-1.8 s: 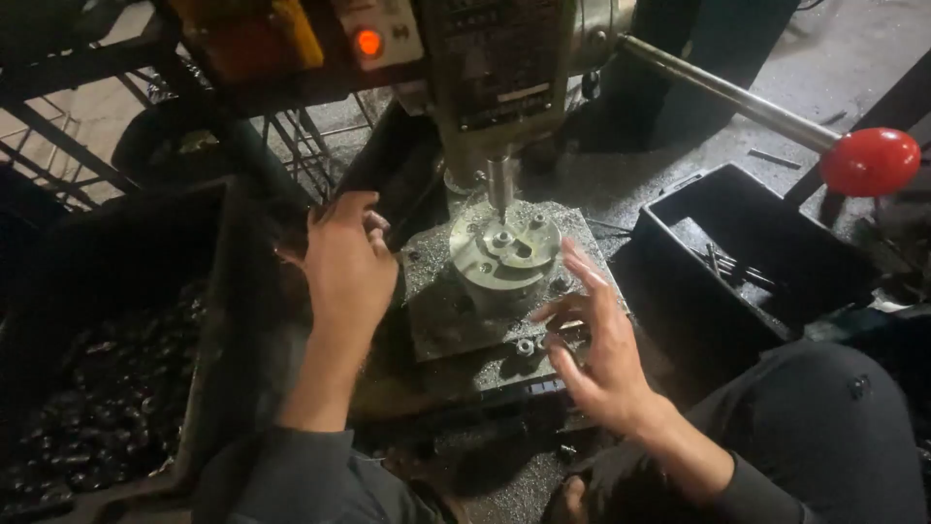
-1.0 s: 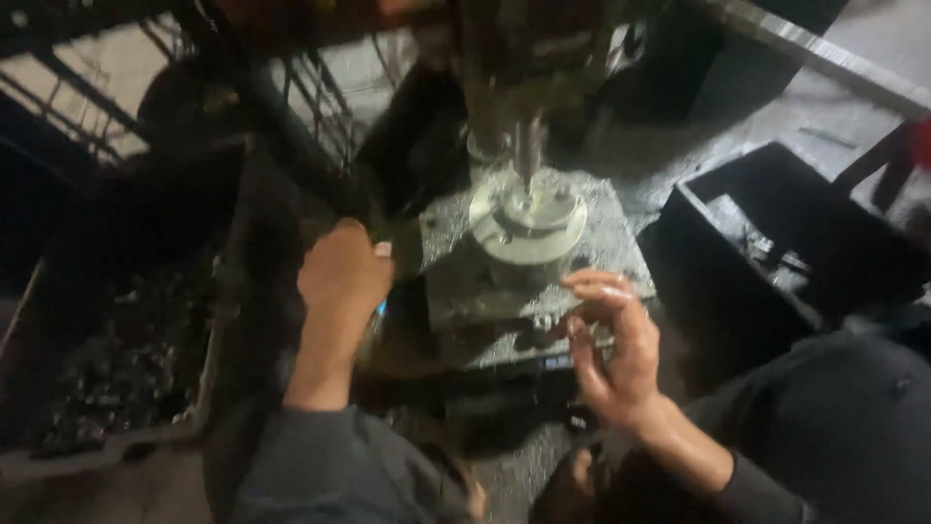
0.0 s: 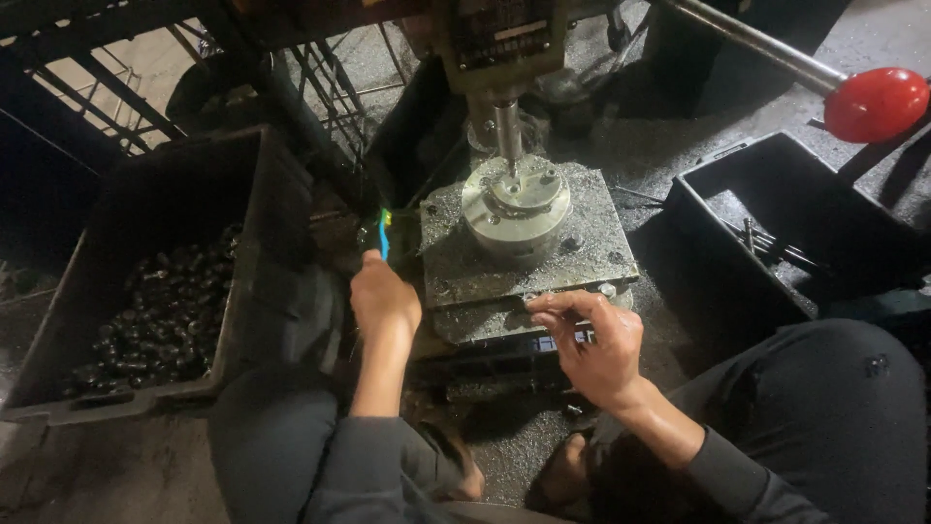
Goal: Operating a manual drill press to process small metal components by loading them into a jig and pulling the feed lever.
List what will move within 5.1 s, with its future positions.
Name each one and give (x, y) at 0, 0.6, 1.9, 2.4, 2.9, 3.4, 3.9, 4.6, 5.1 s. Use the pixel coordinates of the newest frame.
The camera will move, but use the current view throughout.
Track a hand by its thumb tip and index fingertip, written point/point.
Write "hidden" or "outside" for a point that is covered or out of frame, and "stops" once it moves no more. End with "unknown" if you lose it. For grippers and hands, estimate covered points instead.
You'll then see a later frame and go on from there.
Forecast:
blue toothbrush: (384, 240) (384, 239) (466, 250) (467, 244) (384, 222) (381, 243) (384, 245) (347, 230) (347, 230)
steel feed lever with red knob: (771, 54) (771, 54) hidden outside (740, 27) (709, 59) (664, 84) stops
left hand: (390, 291)/(380, 268) (377, 275)/(377, 267) (476, 277)/(490, 243) (480, 277)/(483, 237) (383, 295)/(372, 236) (385, 290)/(353, 247) (394, 273)/(345, 250) (366, 230)/(361, 208) (385, 245)/(374, 216)
right hand: (536, 305)/(546, 304) (538, 327)/(545, 312) unknown

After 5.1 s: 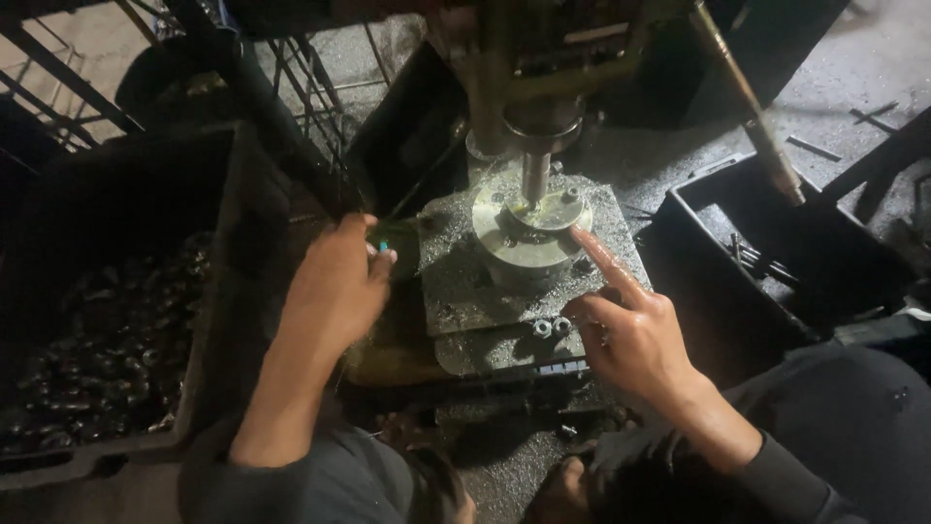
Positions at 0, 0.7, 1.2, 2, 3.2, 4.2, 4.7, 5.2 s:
steel feed lever with red knob: (745, 99) (745, 99) (745, 99) outside outside (849, 42) stops
left hand: (389, 261)/(374, 228) (399, 269)/(381, 237) (409, 262)/(402, 240) (406, 269)/(396, 237) (412, 271)/(398, 258) (418, 275)/(405, 261) (441, 264)/(439, 242) (433, 263)/(433, 232)
right hand: (591, 312)/(575, 320) (588, 313)/(576, 324) (879, 248)/(871, 173) (886, 6)/outside outside (621, 266)/(617, 233) (533, 269)/(563, 203) (570, 293)/(564, 261)

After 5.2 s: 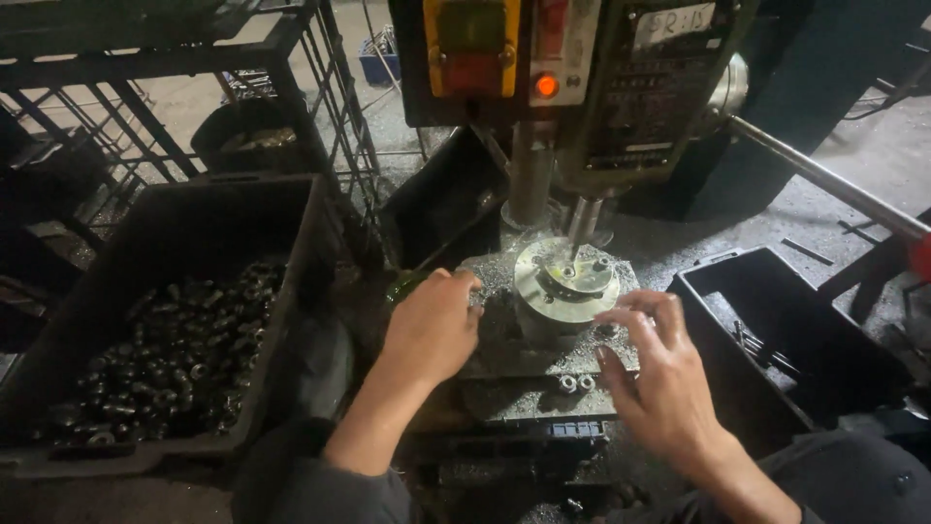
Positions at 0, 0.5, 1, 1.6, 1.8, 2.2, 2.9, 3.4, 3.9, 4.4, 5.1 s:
small metal component: hidden hidden hidden hidden hidden (583, 390) (694, 268) (666, 299) (642, 326) (675, 300) (607, 336)
small metal component: (476, 297) hidden hidden (556, 282) (560, 277) (551, 279) (555, 293) (558, 281) hidden hidden hidden
left hand: (477, 312)/(478, 286) (497, 314)/(530, 292) (509, 303)/(521, 233) (554, 296)/(554, 262) (574, 291)/(554, 268) (567, 290)/(553, 284) (564, 310)/(565, 293) (562, 323)/(559, 277) (561, 320)/(555, 267) (619, 341)/(606, 285) (607, 340)/(598, 324)
right hand: (601, 350)/(597, 321) (605, 286)/(615, 231) (617, 288)/(642, 260) (588, 373)/(619, 327) (591, 368)/(612, 344) (601, 381)/(609, 358) (708, 255)/(693, 255) (719, 250)/(707, 262) (664, 301)/(648, 302) (699, 289)/(676, 292) (610, 344)/(601, 350)

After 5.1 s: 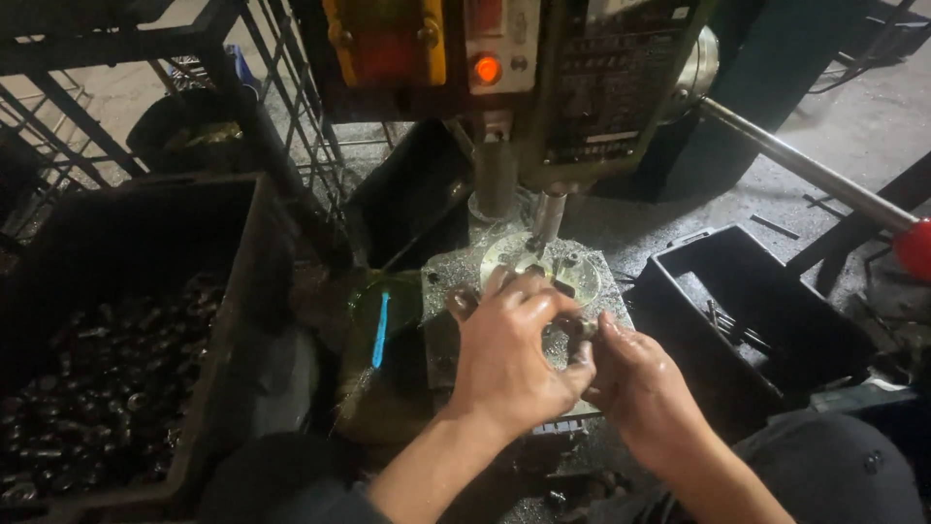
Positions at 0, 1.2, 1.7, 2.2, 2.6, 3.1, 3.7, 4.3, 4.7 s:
small metal component: (582, 333) (483, 276) (483, 277) (484, 281) (479, 281) (481, 286) (484, 288) (483, 294) (494, 289)
left hand: (581, 339)/(572, 322) (509, 292)/(489, 278) (507, 297)/(485, 281) (500, 299)/(486, 277) (507, 297)/(490, 287) (512, 299)/(491, 290) (514, 303)/(492, 291) (500, 315)/(488, 286) (507, 311)/(498, 289)
right hand: (586, 340)/(577, 347) (557, 335)/(547, 276) (575, 271)/(611, 202) (564, 296)/(579, 272) (534, 326)/(541, 264) (542, 336)/(526, 267) (545, 333)/(530, 272) (526, 318)/(542, 281) (558, 299)/(568, 269)

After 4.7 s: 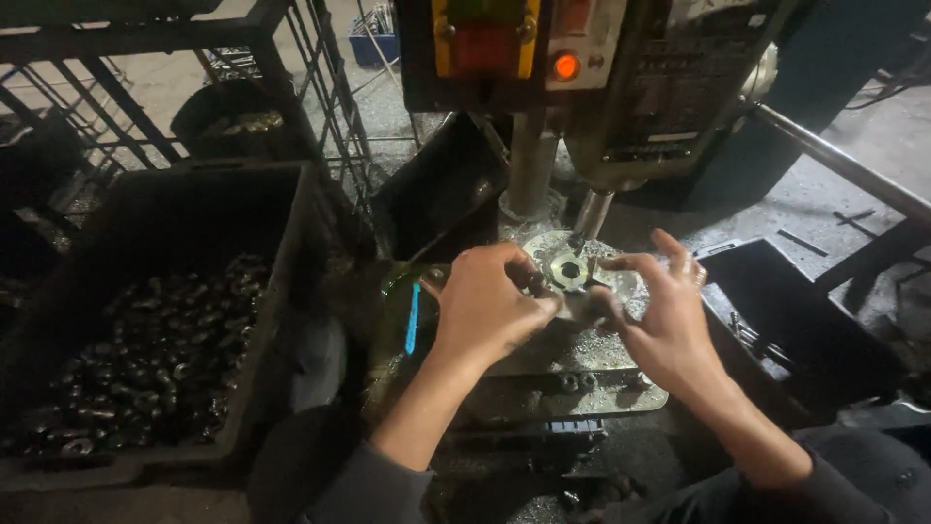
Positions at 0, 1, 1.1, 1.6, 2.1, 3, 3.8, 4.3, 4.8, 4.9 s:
steel feed lever with red knob: (841, 163) (841, 163) (841, 163) (841, 163) (841, 163) (841, 163) (841, 163) (868, 134) (903, 96) (921, 132)
jig's pivoting steel top plate: (607, 279) (607, 279) (607, 279) (607, 279) (607, 279) (602, 273) (591, 264) stops
small metal component: (537, 284) (577, 273) (576, 273) (573, 275) (579, 268) (584, 269) hidden hidden hidden hidden
left hand: (543, 306)/(534, 285) (551, 289)/(541, 270) (551, 287)/(539, 262) (548, 284)/(542, 254) (553, 276)/(552, 243) (482, 257)/(509, 231) (427, 272)/(418, 258) (442, 262)/(423, 246) (450, 268)/(440, 251) (448, 267)/(439, 254)
right hand: (591, 299)/(601, 271) (645, 335)/(646, 314) (647, 333)/(647, 316) (641, 338)/(641, 321) (652, 333)/(648, 322) (636, 366)/(621, 337) (802, 275)/(782, 271) unknown

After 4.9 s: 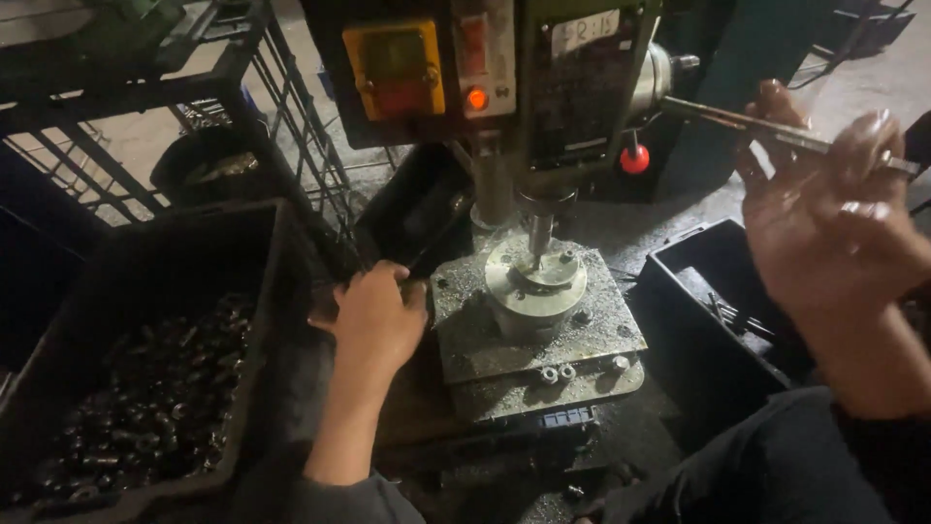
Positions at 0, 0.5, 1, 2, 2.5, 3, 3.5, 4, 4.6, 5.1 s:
steel feed lever with red knob: (771, 131) (741, 177) (669, 188) stops
small metal component: hidden hidden hidden hidden hidden hidden hidden (382, 268) (433, 284) (420, 272)
left hand: (419, 287)/(411, 276) (425, 294)/(413, 285) (406, 298)/(396, 283) (206, 318)/(176, 307) (228, 365)/(193, 351) (210, 390)/(200, 385) (224, 363)/(145, 363) (405, 281)/(392, 264) (441, 276)/(443, 267) (434, 273)/(429, 252)
right hand: (833, 210)/(849, 157) (763, 272)/(785, 232) (660, 309)/(678, 264) (655, 309)/(639, 301) (648, 316)/(635, 319) (624, 326)/(619, 307) (551, 375)/(547, 338) (534, 356)/(552, 299) (512, 377)/(532, 312) (484, 388)/(497, 325)

